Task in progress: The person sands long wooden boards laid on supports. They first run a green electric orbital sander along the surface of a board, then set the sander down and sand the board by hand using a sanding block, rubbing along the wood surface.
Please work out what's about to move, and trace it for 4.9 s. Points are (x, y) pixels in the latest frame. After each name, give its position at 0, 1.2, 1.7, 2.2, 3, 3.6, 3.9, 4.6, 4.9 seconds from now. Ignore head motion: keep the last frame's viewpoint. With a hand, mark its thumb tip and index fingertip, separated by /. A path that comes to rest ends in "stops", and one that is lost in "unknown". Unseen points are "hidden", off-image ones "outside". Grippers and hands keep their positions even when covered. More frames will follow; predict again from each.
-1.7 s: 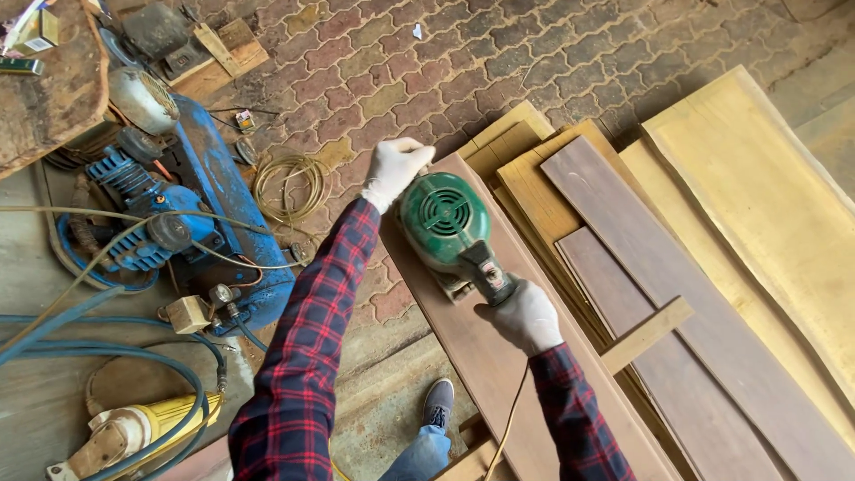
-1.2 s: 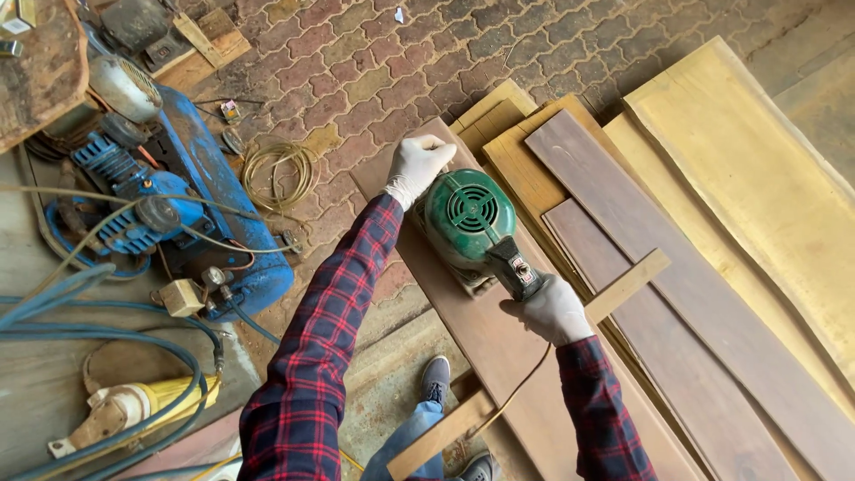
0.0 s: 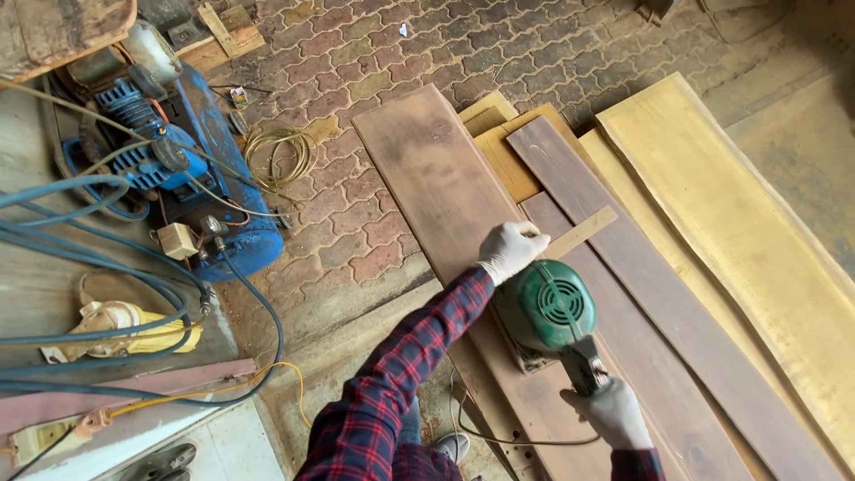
green electric orbital sander: (550, 311) (569, 350) (642, 348) (593, 374) (475, 181) (466, 204) (483, 241) (536, 332) (560, 370)
left hand: (545, 238)/(539, 243) (589, 300)/(582, 300) (603, 303)/(597, 300) (585, 295)/(579, 293) (460, 104)/(456, 110) (453, 123)/(449, 129) (472, 159)/(466, 164) (531, 250)/(524, 255) (557, 290)/(549, 291)

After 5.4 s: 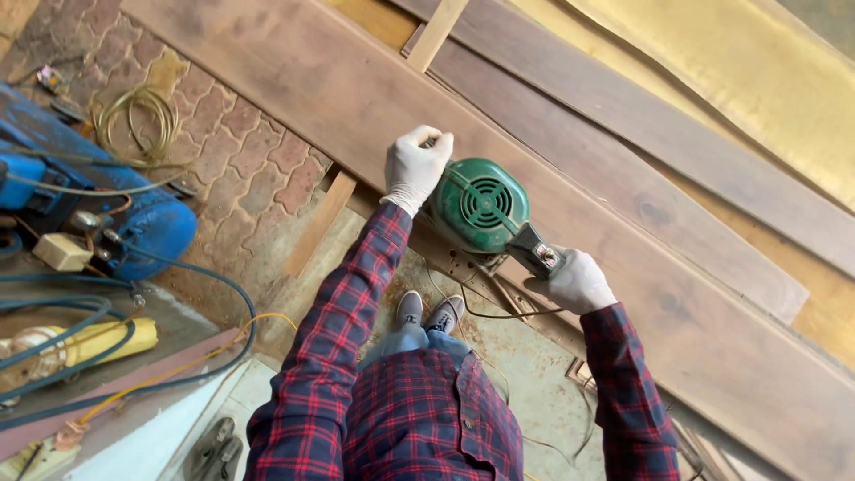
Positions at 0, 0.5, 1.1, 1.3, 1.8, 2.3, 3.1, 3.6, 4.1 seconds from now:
green electric orbital sander: (484, 211) (522, 245) (589, 269) (616, 273) (657, 281) (611, 247) (488, 163) (436, 130) (504, 172)
left hand: (448, 134)/(444, 141) (488, 174)/(485, 182) (551, 203)/(547, 207) (578, 212)/(574, 216) (628, 226)/(624, 229) (578, 187)/(572, 192) (443, 94)/(440, 102) (388, 54)/(387, 65) (464, 99)/(460, 107)
right hand: (527, 282)/(536, 264) (567, 314)/(577, 297) (630, 335)/(639, 329) (654, 338)/(666, 333) (691, 339)/(698, 325) (652, 308)/(662, 299) (543, 227)/(559, 224) (497, 198)/(515, 198) (558, 237)/(576, 238)

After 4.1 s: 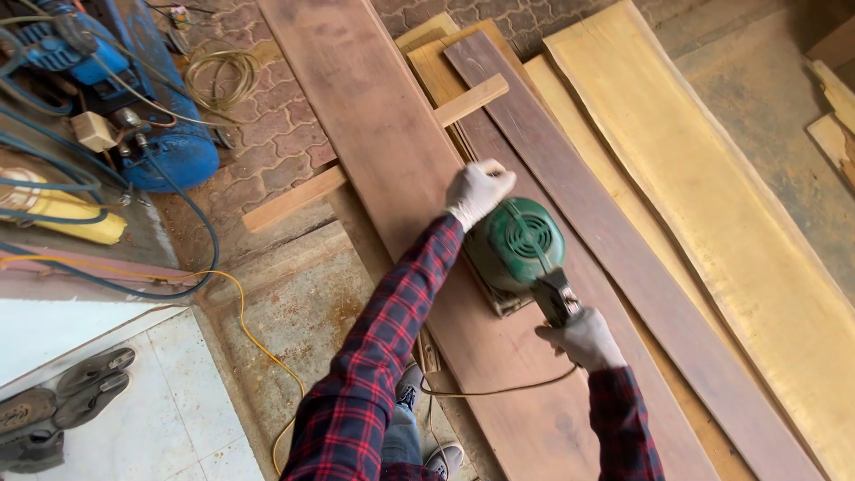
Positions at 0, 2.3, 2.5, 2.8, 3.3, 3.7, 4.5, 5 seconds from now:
green electric orbital sander: (518, 250) (566, 350) (560, 317) (532, 272) (489, 221) (441, 176) (441, 190) (470, 247)
left hand: (512, 175)/(506, 180) (564, 269)/(556, 270) (554, 239)/(546, 241) (523, 191)/(516, 200) (477, 135)/(470, 142) (426, 88)/(423, 96) (436, 116)/(433, 122) (473, 178)/(470, 182)

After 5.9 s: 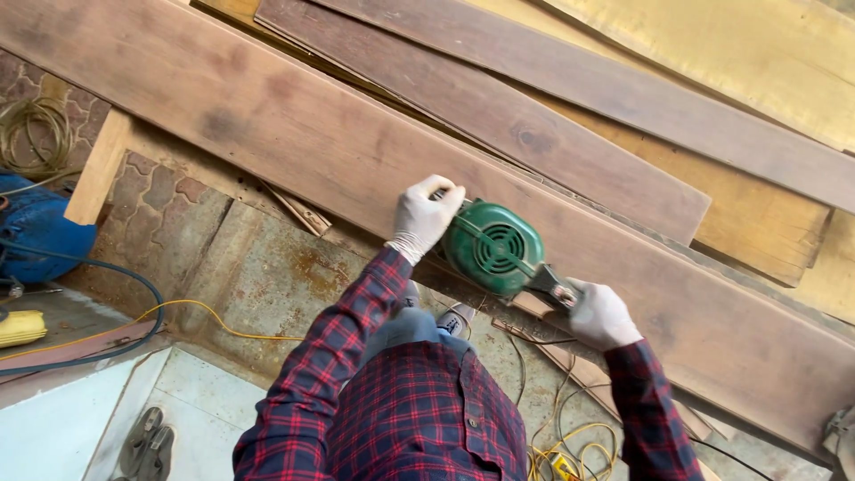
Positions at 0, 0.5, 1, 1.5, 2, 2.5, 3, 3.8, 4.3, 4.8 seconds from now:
green electric orbital sander: (496, 250) (593, 301) (522, 286) (527, 285) (638, 333) (777, 377) (807, 383) (620, 297) (631, 316) (742, 376)
left hand: (459, 188)/(454, 193) (549, 245)/(540, 249) (485, 235)/(482, 235) (491, 232)/(487, 233) (605, 290)/(597, 291) (763, 335)/(753, 335) (798, 346)/(785, 346) (587, 246)/(583, 253) (594, 263)/(588, 270) (736, 325)/(719, 326)
right hand: (551, 308)/(556, 286) (631, 357)/(633, 332) (604, 336)/(587, 305) (588, 346)/(593, 316) (695, 385)/(697, 355) (816, 425)/(824, 396) (830, 427)/(836, 395) (676, 353)/(678, 318) (687, 373)/(687, 343) (763, 431)/(769, 402)

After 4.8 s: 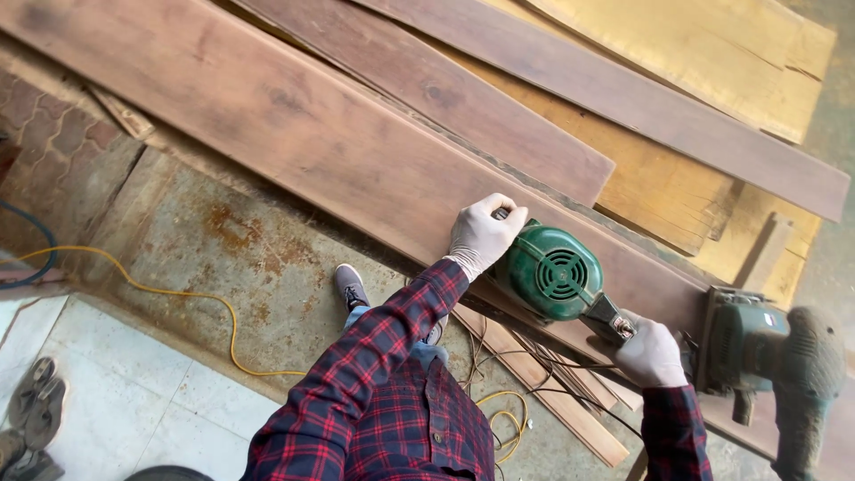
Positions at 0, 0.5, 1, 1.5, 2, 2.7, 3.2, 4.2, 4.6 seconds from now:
green electric orbital sander: (554, 275) (628, 322) (672, 352) (609, 304) (500, 246) (385, 199) (368, 217) (575, 318) (631, 333)
left hand: (523, 210)/(514, 215) (680, 249)/(663, 248) (777, 303)/(753, 296) (689, 243)/(672, 236) (542, 172)/(532, 170) (393, 113)/(393, 114) (359, 142)/(360, 146) (604, 262)/(606, 246) (710, 277)/(711, 264)
right hand: (587, 339)/(604, 314) (616, 398)/(630, 393) (631, 414)/(633, 428) (575, 378)/(584, 391) (467, 325)/(483, 323) (368, 280)/(396, 277) (422, 303)/(435, 290) (643, 419)/(652, 397) (652, 439)/(668, 422)

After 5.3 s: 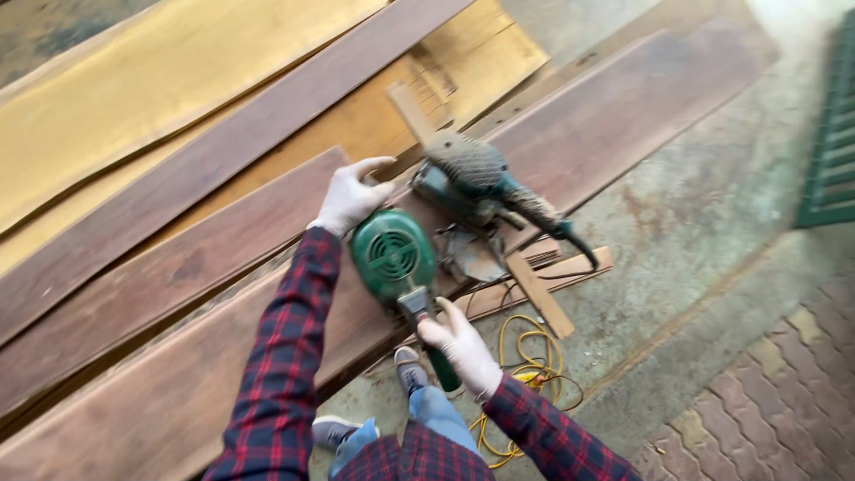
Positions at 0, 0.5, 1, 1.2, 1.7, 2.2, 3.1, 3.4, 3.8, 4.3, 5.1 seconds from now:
green electric orbital sander: (397, 262) (387, 270) (380, 273) (382, 276) (384, 269) (379, 260) stops
worn sandpaper pieces: (472, 257) (472, 257) (472, 257) (472, 257) (472, 257) (472, 257) (476, 242) (492, 271) (349, 371) outside outside
left hand: (391, 187)/(392, 162) (377, 198)/(379, 174) (366, 205)/(366, 189) (370, 201)/(372, 189) (358, 188)/(359, 185) (234, 372)/(179, 371) (406, 410)/(410, 393) (407, 417)/(418, 401) (334, 417)/(323, 390) outside/(147, 479) outside
right hand: (429, 322)/(441, 296) (407, 368)/(417, 340) (414, 360)/(424, 346) (410, 361)/(420, 346) (414, 353)/(425, 340) (496, 315)/(496, 299) (490, 254)/(480, 241) (509, 280)/(505, 258) (383, 379)/(380, 345) (191, 475)/(201, 435) outside

